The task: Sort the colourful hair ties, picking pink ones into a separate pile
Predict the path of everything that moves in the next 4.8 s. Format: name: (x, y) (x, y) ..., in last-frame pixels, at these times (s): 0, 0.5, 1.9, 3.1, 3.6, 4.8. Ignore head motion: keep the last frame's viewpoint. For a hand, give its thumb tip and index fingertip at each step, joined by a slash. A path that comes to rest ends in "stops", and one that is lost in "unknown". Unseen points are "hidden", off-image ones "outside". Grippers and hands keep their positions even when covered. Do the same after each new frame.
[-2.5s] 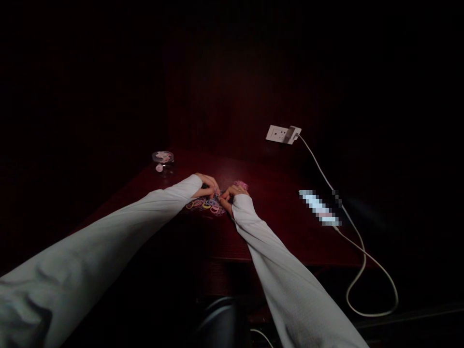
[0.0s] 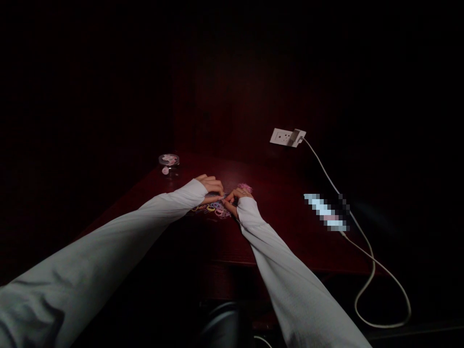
left hand: (222, 197)/(221, 199) (220, 194)/(215, 197) (216, 190)/(213, 192) stops
right hand: (220, 199)/(226, 203) (216, 199)/(221, 203) (261, 181)/(257, 189) (259, 183)/(255, 194) (255, 183)/(251, 196) (227, 186)/(226, 194)

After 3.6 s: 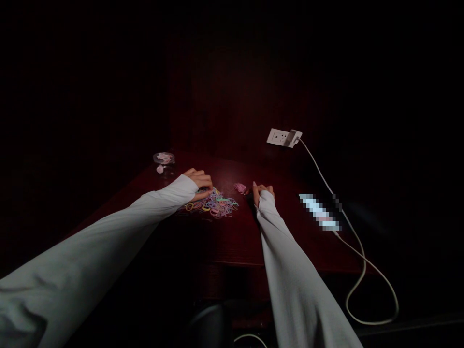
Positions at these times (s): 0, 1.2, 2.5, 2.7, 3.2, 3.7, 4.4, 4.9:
pile of colourful hair ties: (215, 205) (210, 203) (204, 201) (204, 201) (215, 205) (214, 206) (209, 204) (205, 203)
left hand: (212, 190)/(210, 192) (210, 191)/(208, 193) (199, 179)/(195, 184) (199, 179)/(197, 183) (220, 205)/(221, 186) (215, 201)/(216, 195) (208, 192)/(210, 189) (206, 181)/(205, 184)
right hand: (252, 183)/(247, 196) (223, 186)/(222, 193) (228, 187)/(228, 196) (224, 185)/(224, 197) (227, 177)/(219, 191) (228, 176)/(223, 192) (227, 181)/(220, 193) (219, 188)/(216, 193)

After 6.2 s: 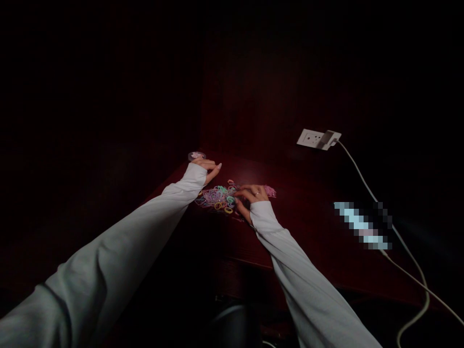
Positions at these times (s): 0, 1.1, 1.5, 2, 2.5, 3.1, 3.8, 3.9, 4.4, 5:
pile of colourful hair ties: (218, 199) (223, 200) (228, 201) (227, 201) (212, 199) (214, 200) (234, 207) stops
left hand: (219, 164)/(212, 175) (224, 159)/(215, 177) (223, 160)/(215, 178) (225, 159)/(215, 177) (224, 157)/(216, 176) (228, 160)/(218, 177) (239, 176)/(229, 185) (243, 185)/(234, 187) (242, 195)/(237, 195) (243, 197)/(242, 194)
right hand: (235, 199)/(232, 195) (228, 187)/(229, 185) (235, 188)/(239, 192) (233, 190)/(234, 187) (217, 194)/(215, 191) (218, 199)/(216, 196) (244, 192)/(242, 190) (247, 193)/(246, 192) stops

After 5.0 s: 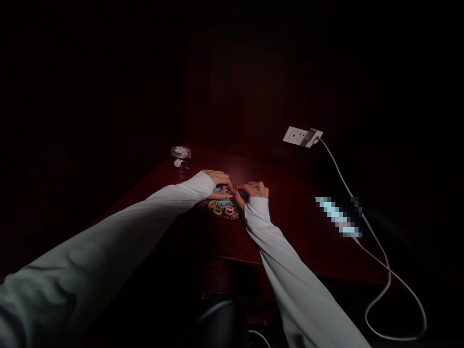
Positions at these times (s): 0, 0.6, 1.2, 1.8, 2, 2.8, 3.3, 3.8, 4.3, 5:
small pink hair tie: (233, 190) (234, 188) (230, 189) (231, 188) (231, 187) (232, 185) (230, 187) (245, 179) (246, 182) (248, 179)
left hand: (229, 194)/(228, 191) (225, 189)/(222, 192) (229, 196)/(222, 190) (228, 186)/(223, 188) (227, 184)/(223, 186) (227, 181)/(223, 185) (228, 184)/(224, 186) (213, 160)/(215, 166) (193, 176)/(194, 175) (210, 168)/(215, 166)
right hand: (233, 189)/(232, 190) (236, 189)/(233, 189) (232, 190)/(231, 190) (233, 191)/(230, 186) (233, 192)/(230, 188) (232, 186)/(232, 188) (231, 186)/(232, 189) (246, 181)/(243, 186) (246, 186)/(242, 190) (248, 181)/(240, 185)

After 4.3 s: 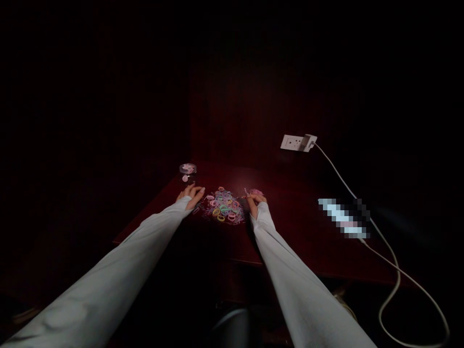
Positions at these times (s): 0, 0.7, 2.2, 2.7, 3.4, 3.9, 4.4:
small pink hair tie: (246, 190) (249, 188) (236, 193) stops
left hand: (200, 188)/(201, 188) (214, 181)/(218, 178) (232, 190)/(233, 191) (230, 193)/(228, 195) stops
right hand: (246, 194)/(244, 198) (248, 190)/(242, 194) (234, 195)/(234, 197) (231, 194)/(232, 199) (235, 190)/(233, 196) (230, 196)/(231, 198) (231, 197)/(232, 199)

